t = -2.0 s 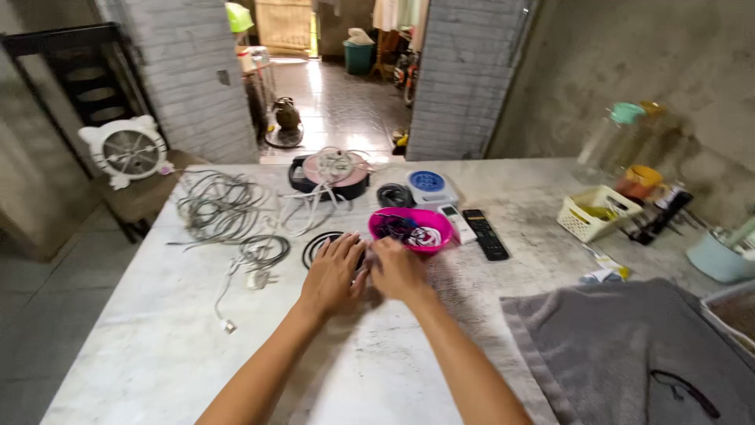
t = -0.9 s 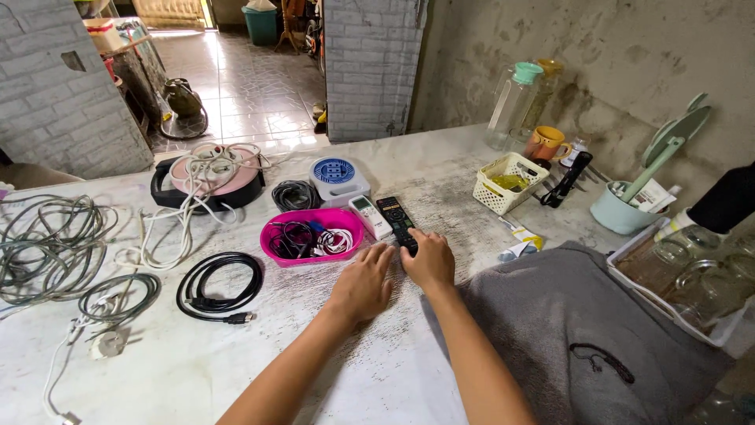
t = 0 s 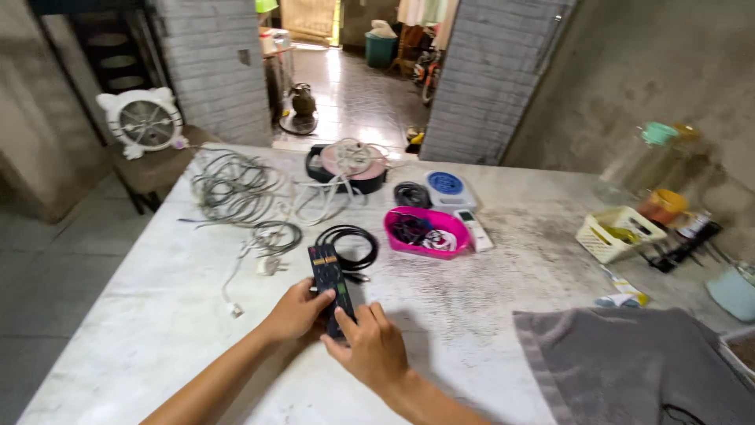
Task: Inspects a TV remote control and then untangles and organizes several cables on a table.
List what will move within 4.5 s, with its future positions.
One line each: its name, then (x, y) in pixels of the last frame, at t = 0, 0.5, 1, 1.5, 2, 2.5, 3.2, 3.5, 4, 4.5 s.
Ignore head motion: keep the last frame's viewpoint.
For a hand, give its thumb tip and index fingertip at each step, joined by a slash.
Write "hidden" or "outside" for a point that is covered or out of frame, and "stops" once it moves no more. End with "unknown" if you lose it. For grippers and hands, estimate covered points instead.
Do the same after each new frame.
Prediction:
black TV remote: (332, 290) (321, 304) (329, 299) (337, 291) (335, 290) (338, 291) stops
left hand: (332, 291)/(333, 292) (315, 318)/(304, 315) (315, 315)/(315, 281) (329, 343)/(324, 285) (326, 337)/(316, 268) (327, 336)/(328, 276) (335, 351)/(326, 287) (332, 348)/(330, 285) stops
right hand: (329, 341)/(339, 313) (324, 331)/(335, 315) (348, 299)/(340, 280) (341, 292)/(357, 258) (350, 286)/(352, 260) (349, 287)/(360, 248) (352, 291)/(348, 282) (353, 289)/(353, 279) (348, 293)/(344, 262) (354, 293)/(363, 268)

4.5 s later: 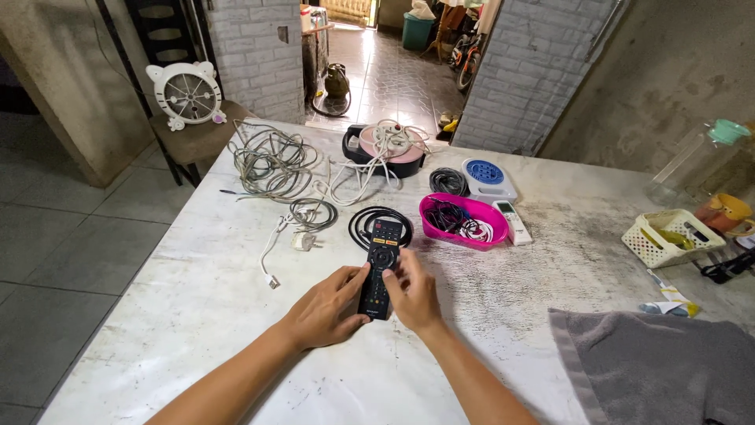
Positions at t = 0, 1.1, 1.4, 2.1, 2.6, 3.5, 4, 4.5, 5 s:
black TV remote: (380, 269) (368, 293) (370, 292) (360, 250) (358, 249) (360, 247) stops
small black battery: hidden hidden (380, 302) (362, 273) (361, 271) (360, 269) (357, 271) (360, 271) (385, 256)
left hand: (367, 322)/(371, 262) (348, 299)/(354, 278) (372, 333)/(350, 265) (357, 301)/(353, 252) (349, 288)/(345, 249) (353, 295)/(345, 237) stops
right hand: (389, 272)/(399, 248) (372, 293)/(374, 283) (373, 323)/(385, 279) (357, 294)/(369, 254) (360, 291)/(367, 262) (360, 292)/(367, 260) (372, 280)/(367, 261) (373, 278)/(374, 264) (386, 263)/(391, 251)

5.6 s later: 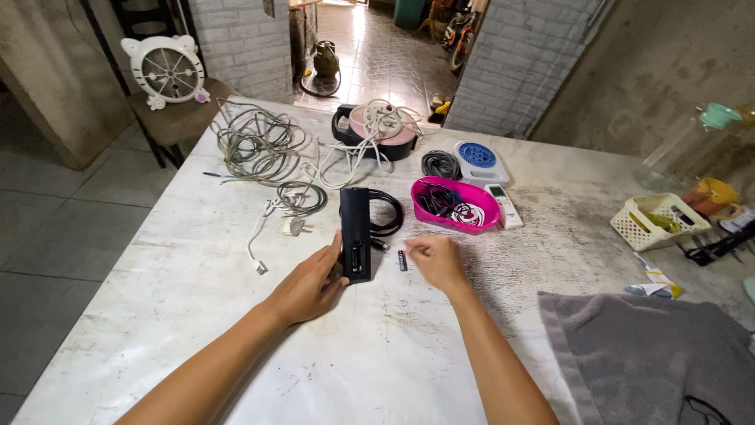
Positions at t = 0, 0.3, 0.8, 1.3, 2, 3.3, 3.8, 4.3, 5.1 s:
small black battery: (402, 260) (402, 260) (402, 260) (402, 260) (361, 250) (352, 257) hidden hidden hidden
left hand: (347, 283)/(339, 224) (348, 283)/(340, 225) (347, 284)/(341, 225) (347, 283)/(340, 224) (347, 283)/(340, 224) (348, 282)/(340, 224) (348, 284)/(342, 229) (354, 284)/(358, 252) (354, 293)/(364, 263)
right hand: (410, 251)/(407, 243) (450, 231)/(449, 226) (368, 258)/(364, 253) (438, 254)/(442, 257) (368, 259)/(372, 246) (370, 262)/(358, 247) (362, 262)/(369, 231) (375, 260)/(375, 238) (363, 260)/(372, 218)

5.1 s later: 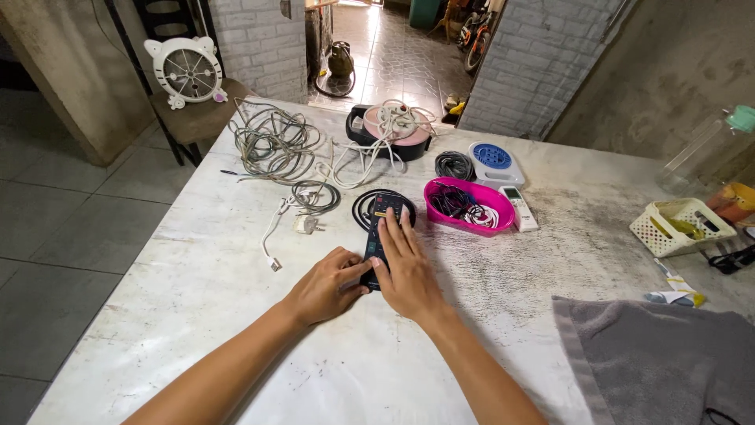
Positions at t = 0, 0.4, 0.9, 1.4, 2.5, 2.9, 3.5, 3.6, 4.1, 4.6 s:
black TV remote: (380, 242) (378, 240) (384, 244) (386, 246) (386, 247) (383, 247) (378, 253) (377, 253) (374, 256) (354, 245)
left hand: (366, 292)/(376, 262) (366, 290)/(368, 265) (366, 295)/(376, 263) (367, 296)/(376, 264) (366, 299)/(375, 265) (367, 299)/(373, 263) (370, 301)/(371, 267) (368, 300)/(368, 266) (366, 301)/(366, 270) (341, 289)/(340, 258)
right hand: (375, 260)/(386, 218) (377, 273)/(370, 258) (393, 250)/(394, 236) (395, 251)/(392, 240) (392, 253)/(390, 239) (385, 260)/(388, 238) (384, 265)/(392, 231) (383, 263)/(390, 235) (381, 266)/(388, 238) (362, 268)/(371, 230)

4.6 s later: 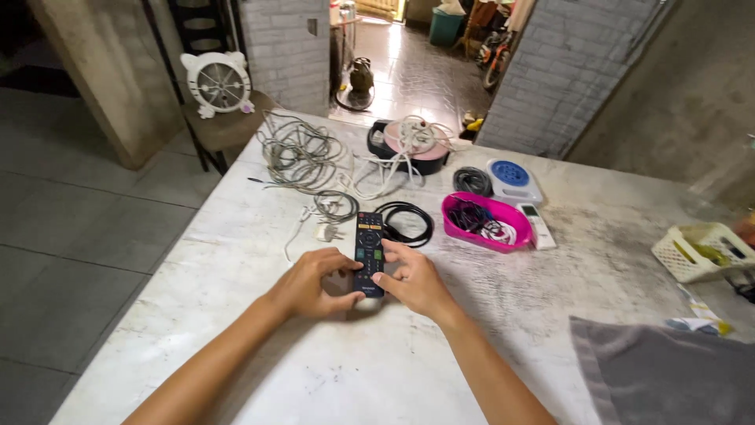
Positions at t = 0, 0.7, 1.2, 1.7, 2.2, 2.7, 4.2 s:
black TV remote: (369, 255) (256, 239) (259, 242) (242, 238) stops
white air-conditioner remote: (537, 226) (537, 226) (537, 226) (537, 226) (537, 226) (522, 229) (382, 277)
left hand: (358, 298)/(358, 268) (222, 276)/(225, 243) (219, 279)/(222, 247) (329, 257)/(325, 219) (526, 249)/(532, 224) (522, 256)/(524, 234) (364, 291)/(363, 260)
right hand: (378, 279)/(387, 242) (241, 278)/(254, 223) (240, 276)/(254, 233) (382, 237)/(391, 209) (562, 243)/(576, 229) (534, 235)/(553, 231) (386, 296)/(393, 269)

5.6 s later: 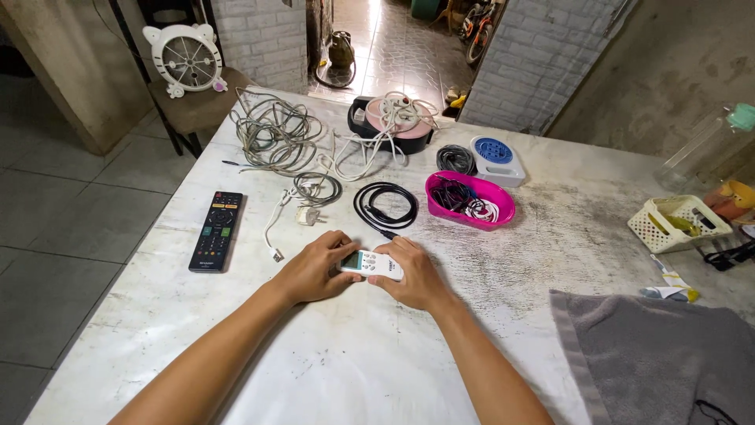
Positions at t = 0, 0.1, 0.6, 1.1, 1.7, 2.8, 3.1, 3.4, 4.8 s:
white air-conditioner remote: (369, 263) (368, 262) (370, 265) (365, 262) (364, 247) stops
left hand: (357, 281)/(359, 245) (356, 280)/(358, 245) (358, 283)/(362, 247) (363, 277)/(367, 250) (349, 260)/(347, 231) (350, 265)/(346, 234) stops
right hand: (369, 281)/(378, 256) (369, 280)/(377, 255) (371, 283)/(381, 259) (381, 282)/(391, 256) (421, 265)/(426, 253) (382, 272)/(387, 224) (367, 284)/(378, 242) (382, 280)/(394, 237) (377, 266)/(386, 231)

